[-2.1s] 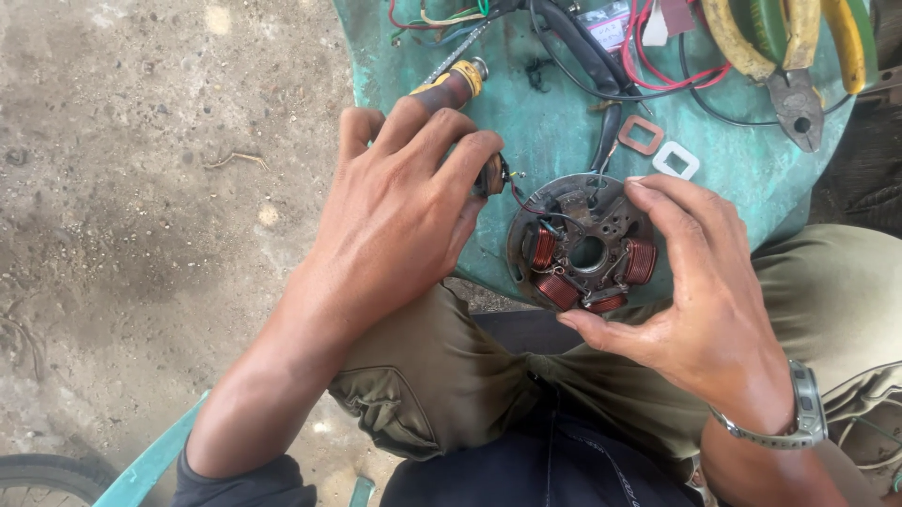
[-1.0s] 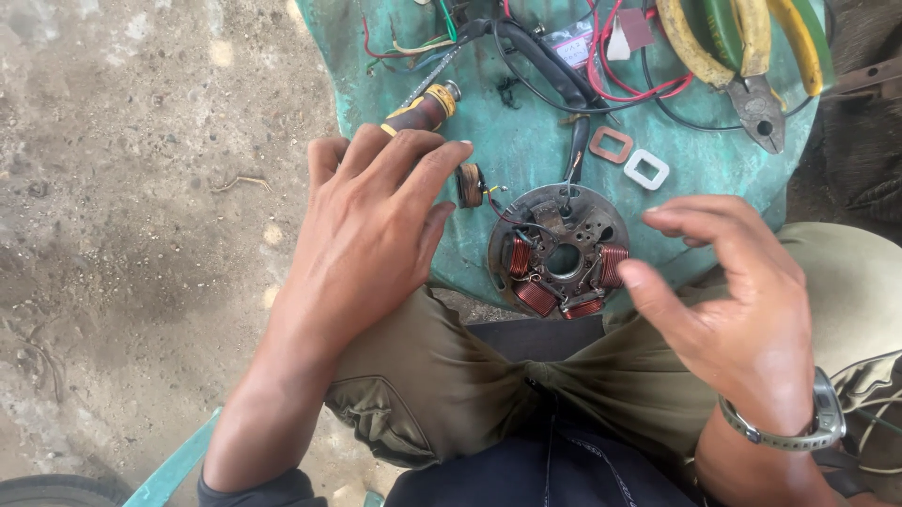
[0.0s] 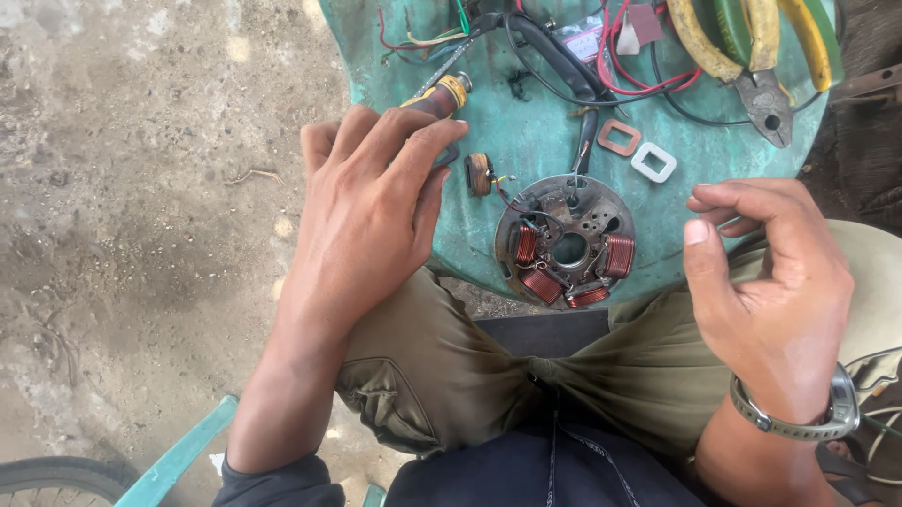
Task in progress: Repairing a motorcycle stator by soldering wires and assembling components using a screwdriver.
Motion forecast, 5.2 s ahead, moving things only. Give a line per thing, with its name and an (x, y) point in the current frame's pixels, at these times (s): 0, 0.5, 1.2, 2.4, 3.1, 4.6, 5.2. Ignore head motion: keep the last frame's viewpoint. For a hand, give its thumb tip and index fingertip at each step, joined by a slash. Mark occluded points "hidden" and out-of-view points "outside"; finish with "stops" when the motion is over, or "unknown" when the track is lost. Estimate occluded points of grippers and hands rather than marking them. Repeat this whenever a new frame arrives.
white-taped coil on black bobbin: hidden hidden hidden hidden outside (502, 27) (549, 105)
left hand: (441, 162)/(462, 131) (444, 167)/(465, 136) (447, 163)/(468, 137) (423, 142)/(444, 112) outside (521, 50)/(476, 21) (558, 117)/(533, 100)
right hand: (702, 216)/(704, 198) (709, 219)/(710, 200) (703, 226)/(694, 209) (701, 226)/(695, 213) (718, 225)/(709, 214) (669, 239)/(680, 195) (535, 311)/(619, 184)

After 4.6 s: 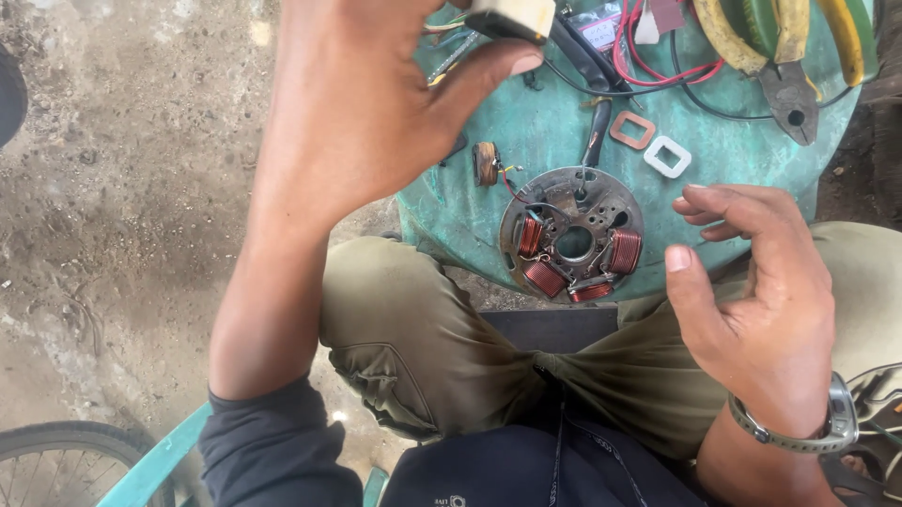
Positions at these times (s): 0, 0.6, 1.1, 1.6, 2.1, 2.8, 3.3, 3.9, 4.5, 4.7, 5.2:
round stator plate with copper coils: (572, 237) (573, 239) (576, 239) (595, 252) (595, 252) (595, 252) (595, 252) (590, 242) (625, 241) (630, 241) (633, 241)
white-taped coil on black bobbin: (510, 17) (553, 99) (566, 118) (583, 167) (605, 207) (635, 206) (580, 99) (558, 67) (564, 104) stops
left hand: (529, 41)/(484, 10) (562, 112)/(535, 94) (589, 166)/(541, 111) (596, 236)/(611, 115) (613, 253)/(656, 157) (637, 232)/(652, 186) (585, 124)/(572, 79) (554, 91)/(542, 57) (559, 129)/(545, 84) (556, 127)/(538, 76) (554, 129)/(533, 80)
right hand: (678, 242)/(692, 196) (537, 308)/(628, 183) (553, 294)/(625, 185) (614, 275)/(712, 157) (643, 243)/(730, 133) (658, 226)/(787, 164) (703, 226)/(765, 182) (548, 305)/(637, 178) (579, 301)/(661, 177) (572, 293)/(662, 183) (574, 290)/(666, 191)

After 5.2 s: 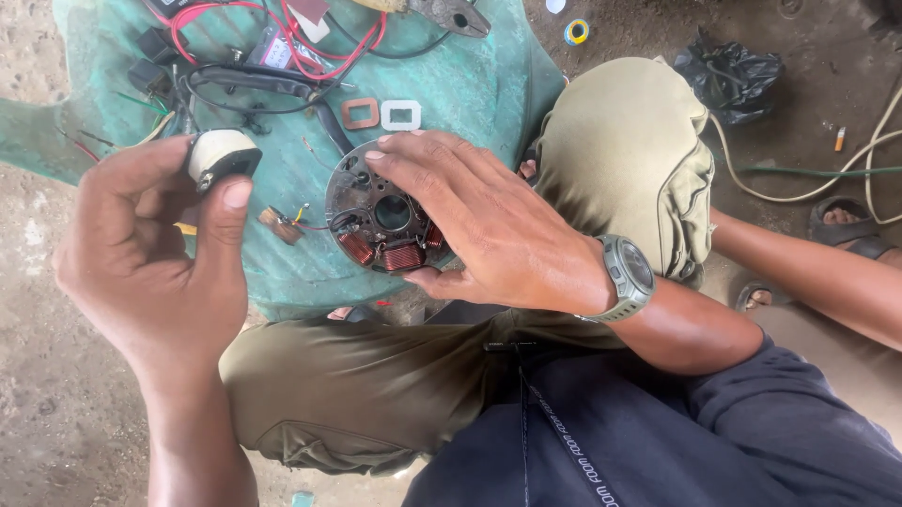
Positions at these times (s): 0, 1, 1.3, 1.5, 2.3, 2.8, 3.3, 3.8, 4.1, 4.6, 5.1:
left hand: (237, 177)/(183, 155) (234, 179)/(181, 157) (234, 178)/(184, 158) (234, 177)/(183, 156) (241, 180)/(187, 158) (239, 179)/(189, 158) (241, 179)/(190, 159) (246, 181)/(196, 156) (253, 181)/(218, 169) (253, 180)/(214, 165) (255, 181)/(199, 162)

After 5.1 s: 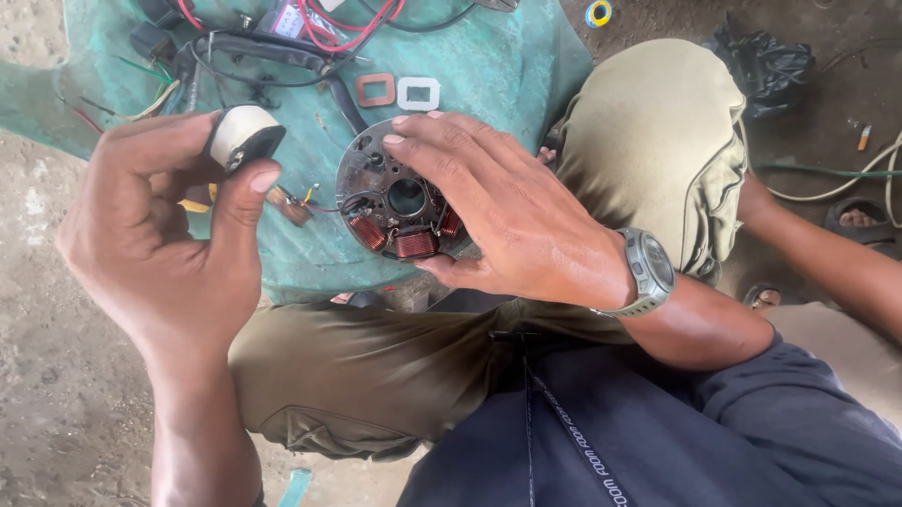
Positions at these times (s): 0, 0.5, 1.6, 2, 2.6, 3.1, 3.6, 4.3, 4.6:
round stator plate with copper coils: (404, 193) (405, 193) (412, 192) (411, 192) (414, 194) (414, 194) (414, 195) (429, 192) (440, 191)
white-taped coil on black bobbin: (247, 138) (241, 141) (109, 133) outside (83, 129) (287, 175) (289, 169) (168, 143) (171, 181)
left hand: (266, 160)/(207, 137) (265, 167)/(201, 139) (165, 166)/(95, 139) (2, 181)/outside (144, 153)/(83, 108) (313, 187)/(284, 149) (312, 184)/(290, 155) (228, 164)/(176, 142) (237, 208)/(192, 178)
right hand: (417, 256)/(394, 144) (411, 257)/(394, 142) (418, 269)/(397, 137) (420, 265)/(397, 144) (420, 272)/(394, 142) (418, 281)/(395, 125) (414, 278)/(391, 127) (433, 275)/(411, 131) (459, 280)/(436, 130)

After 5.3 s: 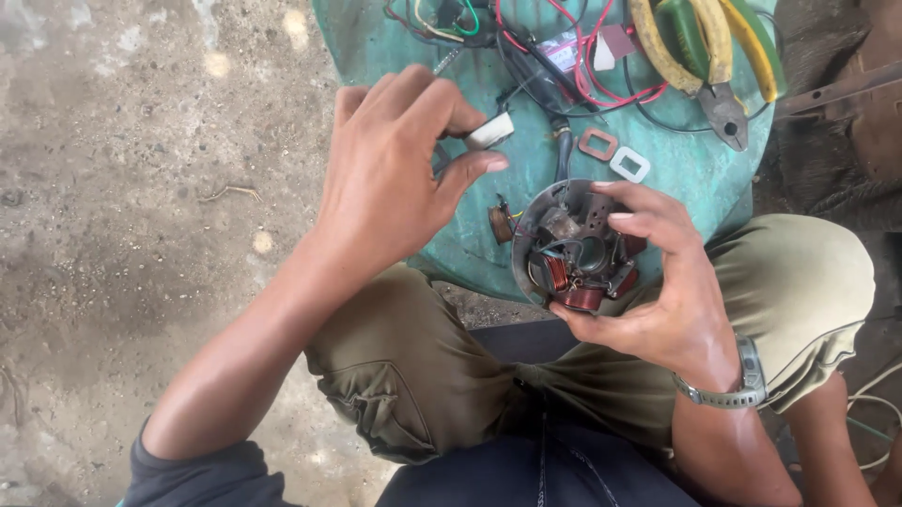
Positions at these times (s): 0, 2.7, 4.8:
left hand: (512, 158)/(462, 133) (478, 253)/(491, 199) (501, 253)/(514, 196)
right hand: (556, 306)/(615, 218) outside (901, 281)/(834, 233)

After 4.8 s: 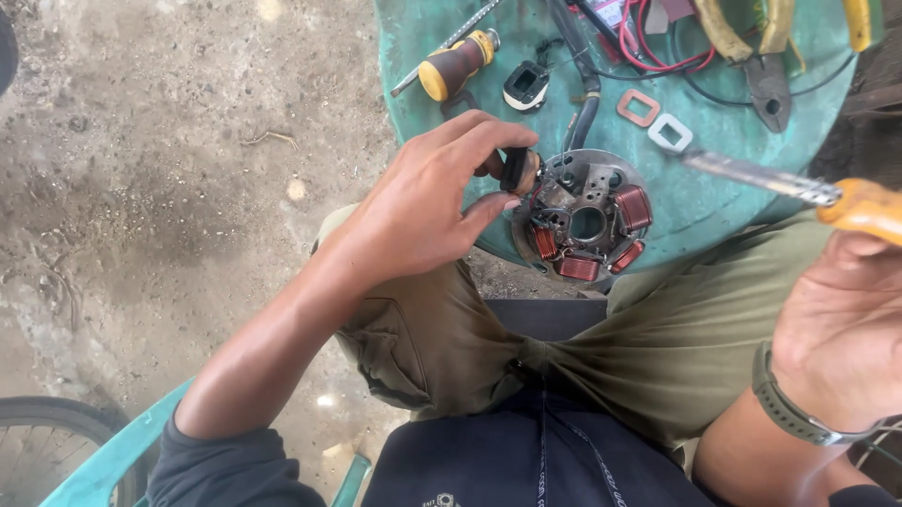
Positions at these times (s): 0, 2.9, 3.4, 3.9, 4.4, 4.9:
round stator plate with copper coils: (584, 218) (655, 196) stops
small brown coil on black bobbin: (520, 170) hidden (611, 144) stops
orange-handled soldering iron: (832, 197) hidden hidden (885, 92) (815, 124) (815, 116)
left hand: (510, 202)/(529, 142) (616, 258)/(641, 119) (623, 247)/(639, 112) (599, 168)/(626, 112) (607, 173)/(622, 115) (610, 172)/(624, 116)

